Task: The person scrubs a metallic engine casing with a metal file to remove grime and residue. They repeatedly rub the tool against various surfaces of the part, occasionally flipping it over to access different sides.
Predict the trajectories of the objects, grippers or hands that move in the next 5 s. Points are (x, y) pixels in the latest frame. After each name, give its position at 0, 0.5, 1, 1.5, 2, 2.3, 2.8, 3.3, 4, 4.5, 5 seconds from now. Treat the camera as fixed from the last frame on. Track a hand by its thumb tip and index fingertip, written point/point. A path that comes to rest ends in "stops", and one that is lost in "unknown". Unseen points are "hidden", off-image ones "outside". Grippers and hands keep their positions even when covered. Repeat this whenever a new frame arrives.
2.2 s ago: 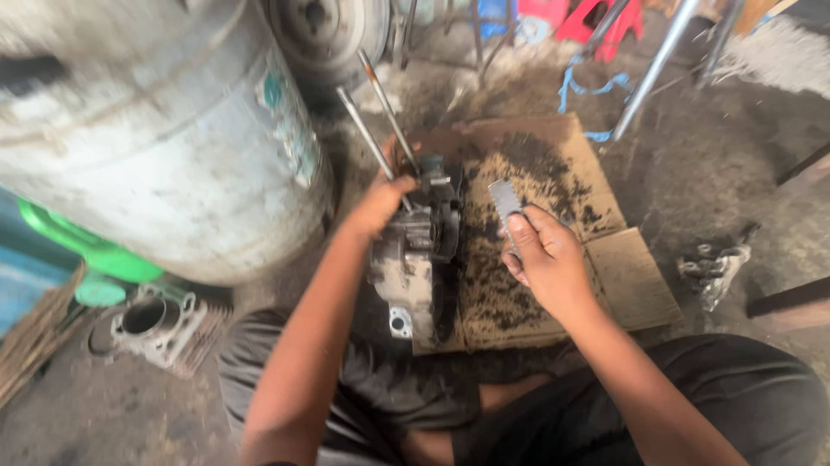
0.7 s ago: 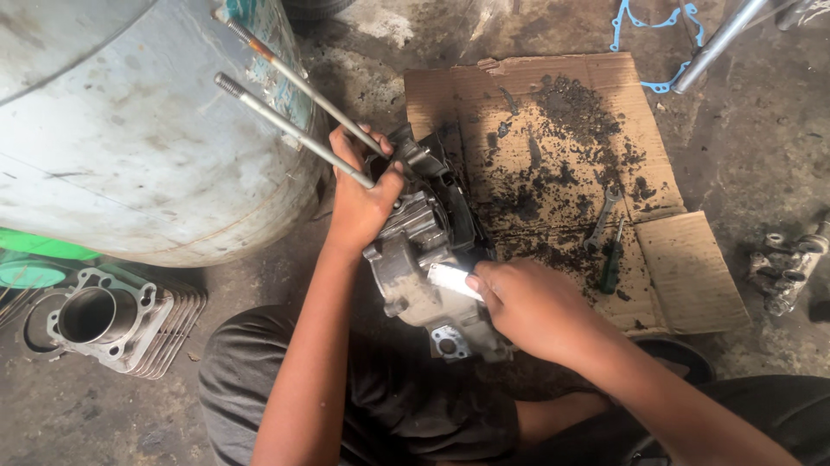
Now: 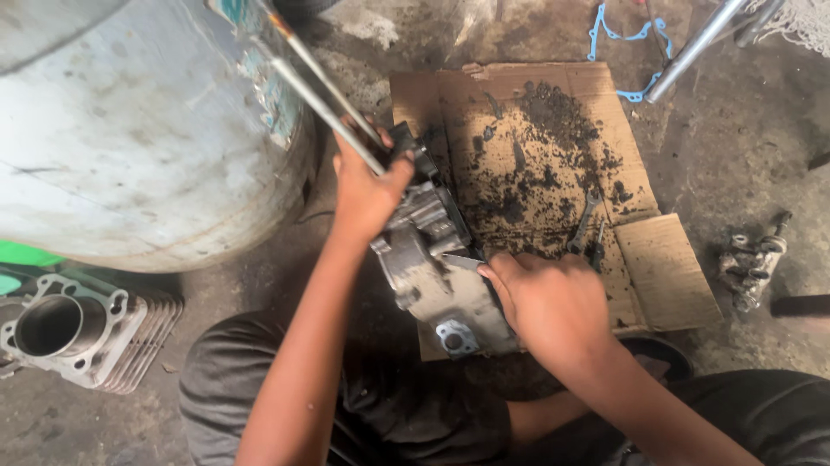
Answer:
metal engine casing with long studs: (428, 252) (432, 246) (429, 245) (429, 244) (432, 243) stops
flat metal file: (469, 264) (467, 265) (465, 265) (463, 265) (475, 256) (464, 257) (476, 250) (464, 253) (476, 246) (463, 258) (473, 264)
left hand: (406, 157)/(366, 119) (408, 151)/(364, 106) (405, 152)/(365, 111) (401, 154)/(357, 109) (405, 150)/(361, 105) (406, 148)/(359, 103) (409, 149)/(363, 107) (407, 150)/(356, 103) (412, 148)/(369, 119) stops
right hand: (486, 273)/(505, 275) (475, 263)/(475, 265) (481, 284)/(507, 289) (477, 269)/(493, 279) (489, 269)/(515, 266) (480, 266)/(495, 264) (488, 262)/(525, 265) (471, 256)/(483, 241) (478, 262)/(521, 248) (473, 253)/(511, 287) (489, 272)/(506, 264)

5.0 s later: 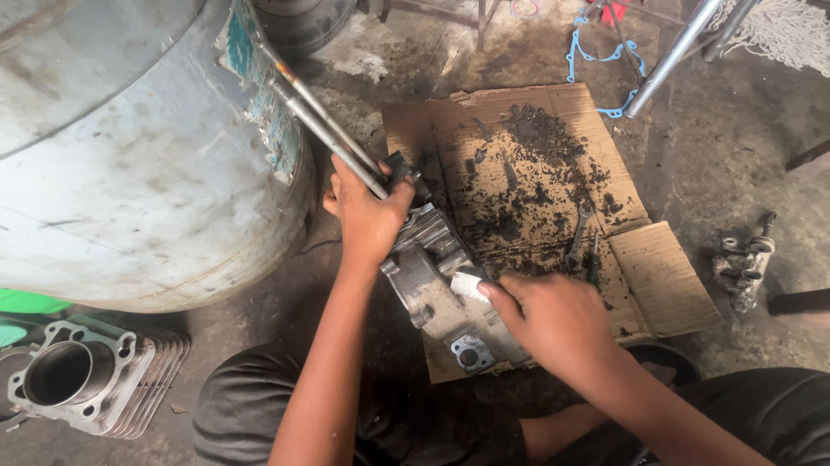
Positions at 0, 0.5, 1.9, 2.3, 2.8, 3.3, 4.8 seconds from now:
metal engine casing with long studs: (434, 265) (454, 275) (473, 262) (475, 264) (469, 259) (478, 237) (485, 237)
flat metal file: (472, 287) (572, 269) (531, 268) (528, 263) (518, 253) (572, 262) (593, 268)
left hand: (408, 183)/(368, 158) (405, 189)/(344, 172) (402, 201)/(318, 197) (402, 204)/(323, 195) (399, 202)/(321, 196) (414, 169)/(346, 171) (415, 151)/(344, 146)
right hand: (488, 295)/(503, 285) (584, 279)/(585, 273) (599, 320)/(525, 277) (596, 299)/(533, 272) (580, 287)/(522, 261) (586, 279)/(585, 282) (613, 288)/(600, 256)

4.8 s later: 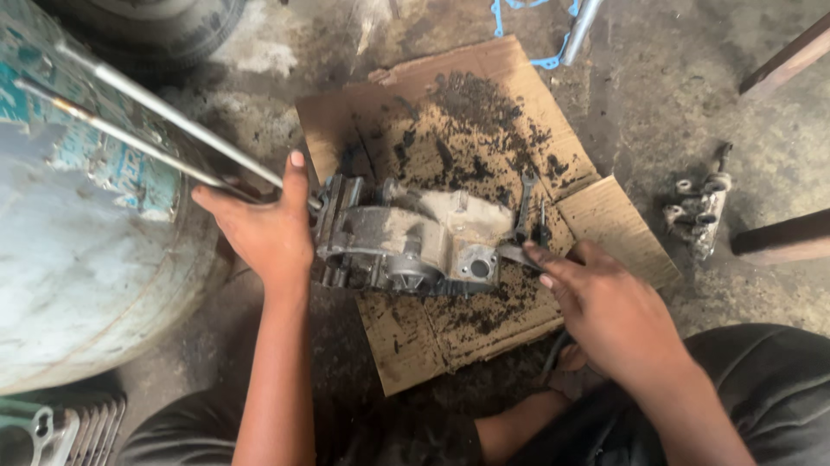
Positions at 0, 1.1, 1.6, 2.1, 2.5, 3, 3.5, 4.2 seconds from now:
flat metal file: (521, 256) (493, 263) (481, 239) (484, 255) (469, 242) (470, 255) (484, 257) (474, 269)
right hand: (545, 276)/(528, 242) (484, 282)/(491, 255) (502, 276)/(491, 256) (499, 265)/(497, 257) (497, 298)/(487, 256) (474, 274)/(492, 274) (486, 275)/(505, 280) (490, 286)/(489, 276)

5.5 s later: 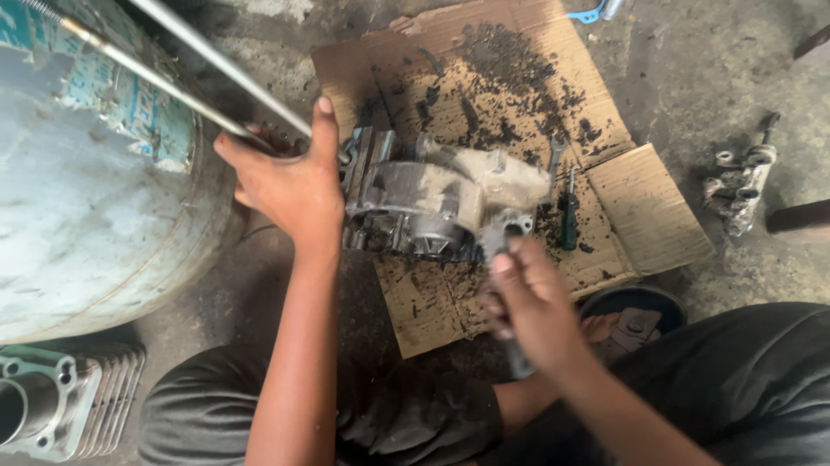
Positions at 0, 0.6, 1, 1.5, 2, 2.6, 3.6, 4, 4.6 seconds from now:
metal engine casing with long studs: (428, 201) (428, 198) (416, 191) (410, 184) (398, 185) (397, 189) (394, 180) stops
flat metal file: (501, 278) (510, 257) (531, 221) (495, 252) (432, 288) (442, 252) (461, 259) (479, 297) (494, 234)
left hand: (328, 109)/(257, 127) (317, 144)/(295, 113) (314, 154)/(289, 105) (292, 157)/(268, 110) (291, 154)/(279, 114) (295, 145)/(295, 126) stops
right hand: (502, 258)/(493, 258) (507, 274)/(521, 263) (535, 225)/(551, 229) (502, 264)/(506, 265) (446, 313)/(439, 300) (452, 265)/(455, 256) (475, 279)/(475, 268) (480, 297)/(504, 283) (502, 258)/(512, 248)

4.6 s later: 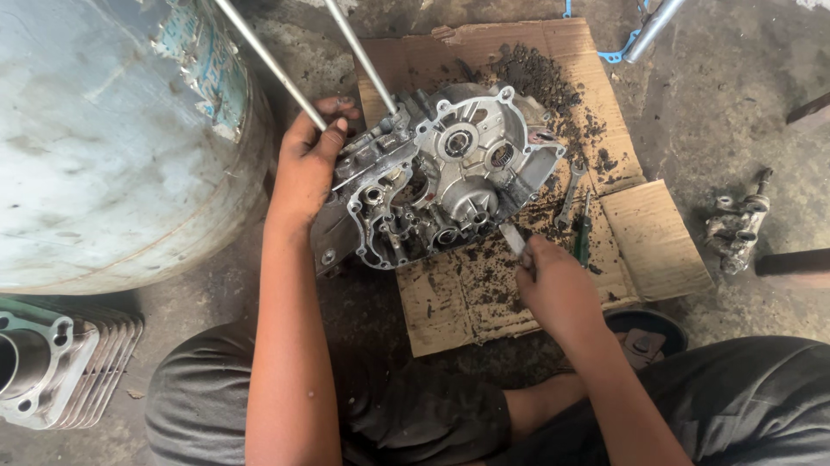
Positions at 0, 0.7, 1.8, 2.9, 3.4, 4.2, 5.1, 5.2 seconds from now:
metal engine casing with long studs: (434, 179) (437, 175) (432, 174) (435, 173) (434, 175) (436, 177) (455, 204) (454, 207)
flat metal file: (516, 243) (500, 249) (498, 245) (481, 260) (554, 220) (529, 229) (516, 231) (524, 235)
left hand: (344, 123)/(349, 107) (344, 122)/(348, 107) (337, 120)/(343, 104) (339, 123)/(344, 106) (339, 116)/(345, 102) (342, 128)/(350, 116) (345, 207)/(355, 184) (342, 207)/(353, 186)
right hand: (522, 268)/(532, 259) (511, 268)/(513, 261) (499, 253)/(501, 251) (483, 271)/(486, 270) (550, 227)/(556, 222) (526, 246)/(541, 228) (520, 252)/(528, 239) (523, 248)/(530, 243)

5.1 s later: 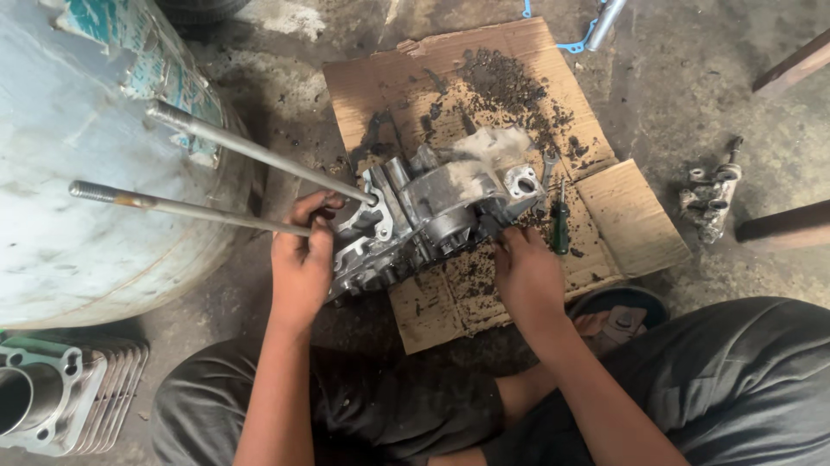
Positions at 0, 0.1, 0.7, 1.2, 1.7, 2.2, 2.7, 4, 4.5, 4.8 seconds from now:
flat metal file: (494, 229) (501, 233) (499, 234) (506, 233) (510, 236) (504, 228) (503, 226) (507, 229) (506, 246) (509, 259)
right hand: (500, 249)/(507, 236) (501, 245)/(508, 239) (495, 244)/(504, 243) (498, 238)/(505, 239) (497, 244)/(502, 244) (500, 237)/(502, 238) (497, 231)/(500, 226) (498, 236)/(503, 248) (506, 231)/(506, 240) (506, 238)/(498, 248)

